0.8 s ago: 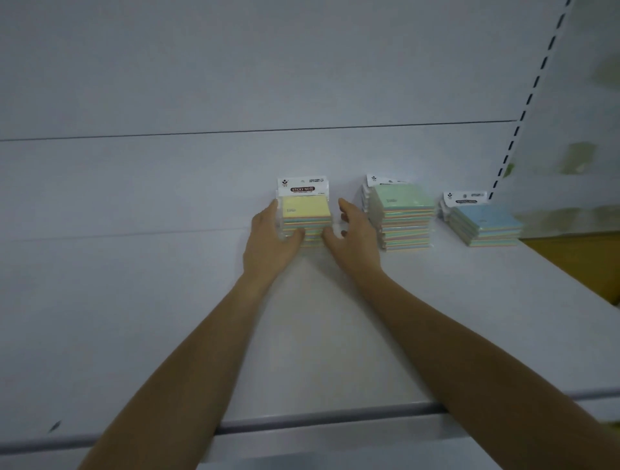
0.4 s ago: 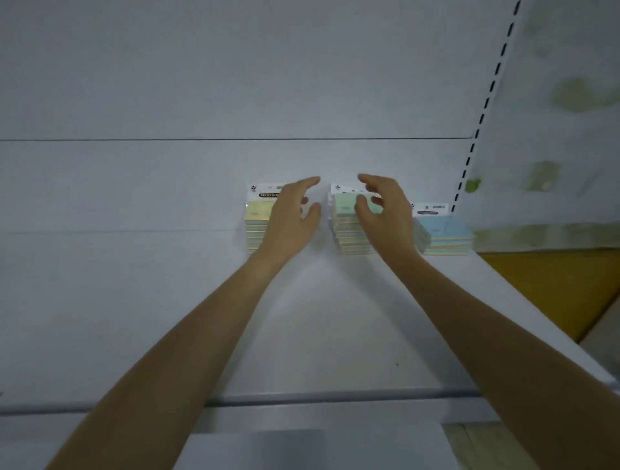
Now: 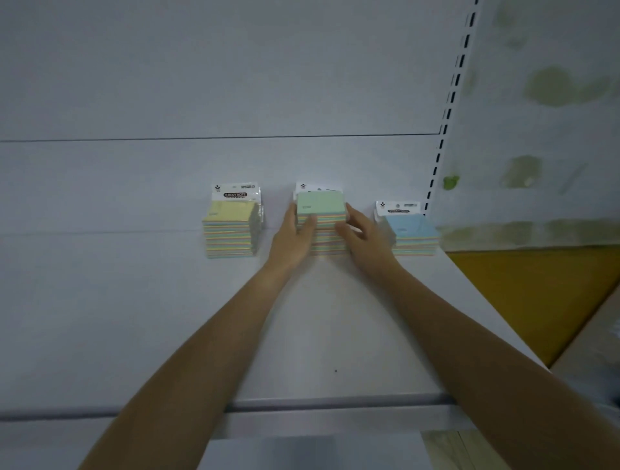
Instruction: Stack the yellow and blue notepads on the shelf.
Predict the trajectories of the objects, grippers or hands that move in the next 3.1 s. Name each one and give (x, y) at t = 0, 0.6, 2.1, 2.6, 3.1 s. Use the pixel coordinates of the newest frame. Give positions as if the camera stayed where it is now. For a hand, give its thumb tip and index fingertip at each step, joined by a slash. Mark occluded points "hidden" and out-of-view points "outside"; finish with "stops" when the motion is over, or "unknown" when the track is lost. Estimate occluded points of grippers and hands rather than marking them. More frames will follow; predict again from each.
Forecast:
left hand: (319, 215)/(306, 205) (321, 232)/(305, 214) (308, 208)/(284, 185) (403, 241)/(392, 214) (395, 243)/(387, 224)
right hand: (337, 227)/(338, 208) (341, 240)/(347, 204) (351, 215)/(368, 193) (430, 234)/(441, 210) (429, 244)/(431, 223)

